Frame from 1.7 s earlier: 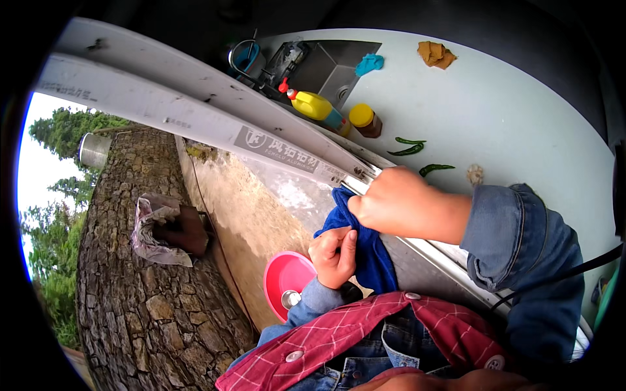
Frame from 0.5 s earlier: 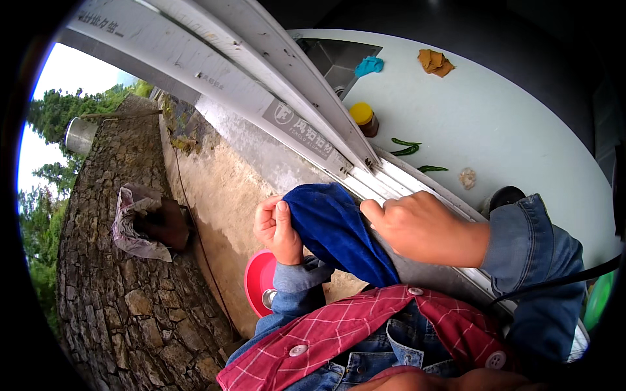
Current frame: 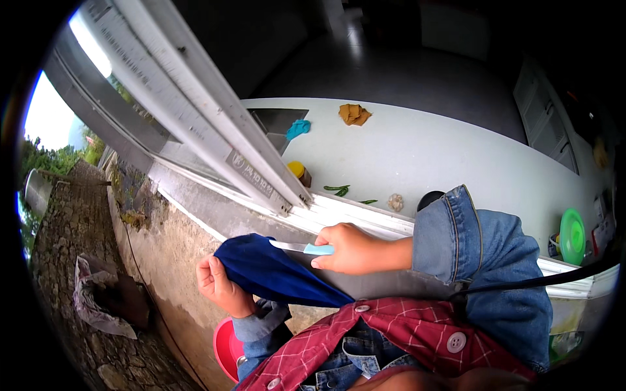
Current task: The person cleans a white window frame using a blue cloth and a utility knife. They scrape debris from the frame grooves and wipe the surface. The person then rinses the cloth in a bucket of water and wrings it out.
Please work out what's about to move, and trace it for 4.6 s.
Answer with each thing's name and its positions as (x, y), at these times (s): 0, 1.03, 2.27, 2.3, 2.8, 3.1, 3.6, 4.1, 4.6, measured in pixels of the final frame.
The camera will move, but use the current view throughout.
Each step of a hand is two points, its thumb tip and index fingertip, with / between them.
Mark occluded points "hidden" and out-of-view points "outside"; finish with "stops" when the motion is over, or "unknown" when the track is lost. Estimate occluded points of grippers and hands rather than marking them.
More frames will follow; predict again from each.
blue cloth: (274, 272) (247, 302) (287, 255) (288, 258) (290, 256) (290, 258) (285, 257) (286, 259) (288, 262)
small knife with light blue handle: (305, 248) (300, 254) (312, 223) (313, 223) (299, 226) (293, 224) (287, 224) hidden hidden
left hand: (211, 258)/(218, 257) (178, 312)/(185, 307) (253, 223)/(254, 236) (253, 226)/(253, 239) (261, 230)/(257, 231) (260, 228)/(255, 231) (263, 228)/(257, 231) (264, 230)/(259, 231) (264, 235)/(262, 234)
right hand: (315, 264)/(320, 248) (305, 277)/(312, 273) (325, 232)/(329, 221) (325, 232)/(329, 222) (325, 238)/(314, 225) (319, 240)/(311, 224) (313, 241)/(303, 224) (307, 238)/(302, 221) (306, 242)/(304, 238)

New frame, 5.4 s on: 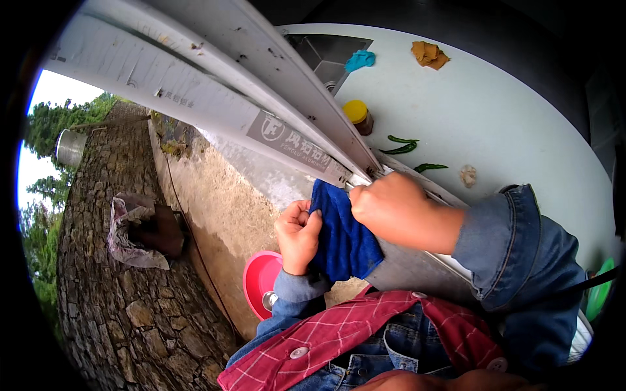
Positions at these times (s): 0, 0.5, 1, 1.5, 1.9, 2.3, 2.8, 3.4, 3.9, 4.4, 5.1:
blue cloth: (342, 238) (344, 239) (343, 239) (356, 245) (338, 238) (331, 230) (334, 233) (343, 244) (332, 229) (330, 224) (330, 223)
small knife with light blue handle: hidden hidden hidden (404, 224) (359, 207) (367, 209) (379, 212) (395, 216) (385, 213) (348, 193) (345, 196)
left hand: (317, 211)/(317, 207) (322, 215)/(320, 211) (324, 217)/(323, 211) (337, 244)/(338, 236) (314, 229)/(308, 220) (305, 202)/(297, 190) (306, 207)/(302, 188) (318, 243)/(324, 233) (293, 179)/(287, 182) (295, 174)/(291, 178) (298, 181)/(293, 166)
right hand: (369, 210)/(371, 203) (365, 210)/(366, 204) (372, 209)/(374, 205) (435, 241)/(435, 233) (385, 232)/(388, 214) (352, 209)/(353, 202) (361, 210)/(362, 208) (429, 238)/(428, 231) (422, 227)/(420, 220) (371, 209)/(371, 202) (358, 207)/(359, 207)

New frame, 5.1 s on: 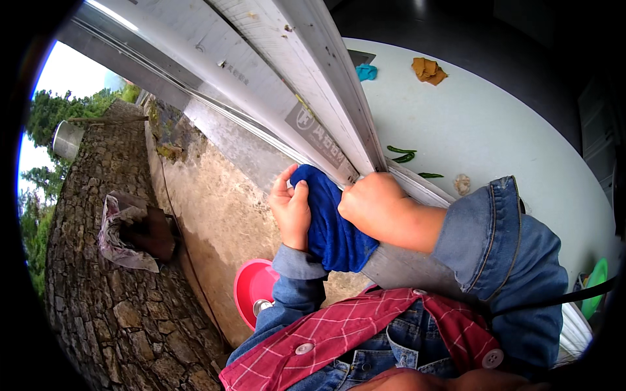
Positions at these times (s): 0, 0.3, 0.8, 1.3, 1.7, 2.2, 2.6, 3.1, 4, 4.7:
blue cloth: (333, 225) (340, 233) (341, 232) (345, 234) (351, 236) (361, 249) (387, 257) (367, 248) (362, 248) (368, 241)
small knife with light blue handle: (350, 196) (349, 197) (376, 201) (411, 180) (409, 176) (405, 176) (412, 169) (410, 163) (402, 173) (448, 242)
left hand: (303, 182)/(298, 168) (313, 199)/(315, 178) (319, 191)/(322, 180) (327, 197)/(331, 186) (346, 202)/(350, 193) (363, 211)/(367, 204) (373, 229)/(379, 215) (350, 190)/(342, 190) (340, 196)/(342, 191) (371, 187)/(359, 190)
right hand: (361, 208)/(362, 209) (378, 210)/(377, 209) (406, 213)/(404, 205) (436, 189)/(442, 184) (431, 190)/(449, 183) (425, 191)/(441, 179) (434, 184)/(450, 175) (428, 181)/(443, 169) (421, 190)/(437, 174) (461, 258)/(478, 245)

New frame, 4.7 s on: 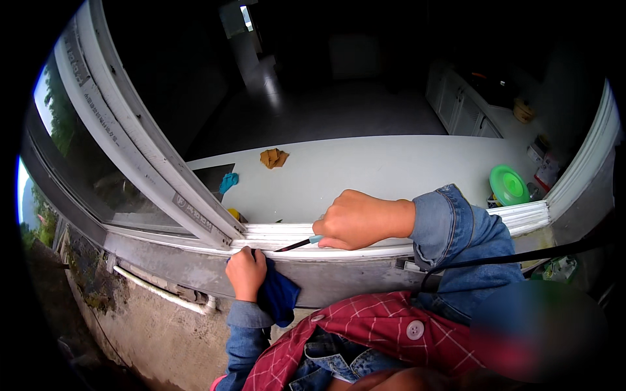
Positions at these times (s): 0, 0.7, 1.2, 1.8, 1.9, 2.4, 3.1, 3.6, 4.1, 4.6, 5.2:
blue cloth: (278, 291) (302, 297) (327, 294) (310, 300) (297, 305) (271, 305) (283, 303) (271, 306) (279, 306) (272, 297) (269, 296)
small knife with light blue handle: (308, 240) (337, 267) (367, 275) (373, 285) (381, 284) (380, 284) (448, 250) (510, 248) (478, 261) (440, 266) (424, 278)
left hand: (257, 249)/(250, 257) (303, 255)/(297, 259) (342, 253)/(343, 255) (296, 264)/(301, 266) (276, 271)/(282, 272) (247, 280)/(252, 285) (252, 271)/(259, 270) (237, 272)/(243, 271) (246, 273)/(252, 276) (251, 286)/(258, 286) (247, 285)/(254, 287)
right hand: (324, 244)/(333, 231) (353, 275)/(364, 261) (381, 289)/(389, 277) (376, 301)/(381, 295) (380, 300)/(385, 296) (381, 297)/(383, 295) (447, 265)/(448, 261) (501, 257)/(500, 252) (460, 277)/(474, 261) (434, 281)/(442, 262) (432, 286)/(434, 269)

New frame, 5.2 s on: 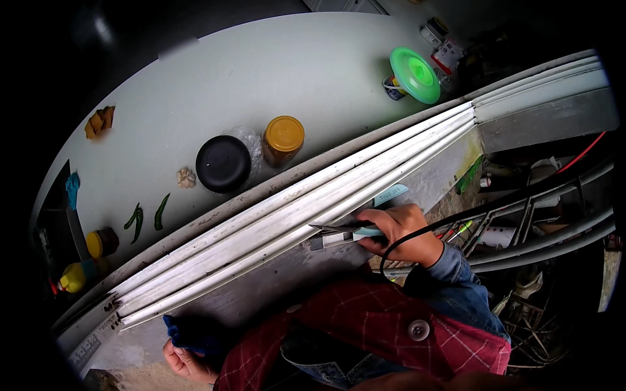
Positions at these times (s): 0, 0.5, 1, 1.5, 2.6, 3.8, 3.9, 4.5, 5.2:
blue cloth: (198, 335) (194, 334) (184, 339) (172, 334) (192, 354) (169, 300) (170, 298) (171, 295) (201, 284)
small knife with light blue handle: (354, 232) (350, 240) (345, 247) (392, 221) (444, 126) (427, 137) (426, 138) (418, 138) (408, 155)
left hand: (174, 346)/(178, 337) (173, 343)/(176, 333) (175, 338)/(177, 330) (175, 338)/(176, 332) (195, 372)/(192, 365) (198, 293)/(187, 288) (202, 293)/(190, 287) (208, 291)/(205, 287) (263, 268)/(260, 260)
right hand: (367, 237)/(365, 219) (372, 242)/(360, 227) (364, 260)/(348, 223) (387, 224)/(390, 212) (451, 136)/(445, 127) (431, 151)/(423, 141) (431, 152)/(424, 141) (423, 153)/(415, 143) (414, 168)/(408, 155)

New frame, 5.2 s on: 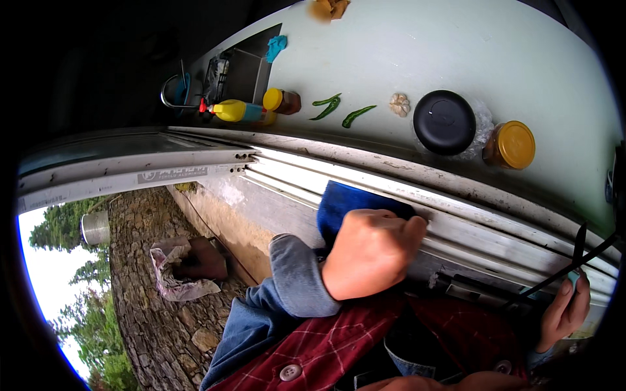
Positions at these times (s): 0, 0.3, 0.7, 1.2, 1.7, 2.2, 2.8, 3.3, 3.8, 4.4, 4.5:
blue cloth: (350, 205) (377, 214) (329, 242) (288, 236) (295, 229) (306, 225) (283, 221) (281, 222) (288, 215) (313, 192) (305, 199)
small knife with light blue handle: (574, 271) (576, 272) (575, 269) (577, 258) (577, 246) (578, 259) (568, 265) (572, 262) (571, 260) (573, 256) (574, 255)
left hand: (408, 239)/(412, 233) (426, 254)/(425, 250) (263, 224)/(271, 221) (213, 210)/(223, 213) (234, 190)/(246, 185) (310, 233)/(290, 223) (266, 237)/(263, 236) (234, 227)/(231, 223) (270, 175)/(269, 172) (323, 192)/(319, 190) (284, 197)/(290, 190)
right hand: (567, 287)/(574, 270) (566, 287)/(574, 272) (566, 283)/(574, 269) (569, 278)/(577, 263) (574, 269)/(581, 254) (570, 279)/(575, 265) (560, 281)/(568, 270) (567, 279)/(574, 264) (568, 277)/(575, 263) stops

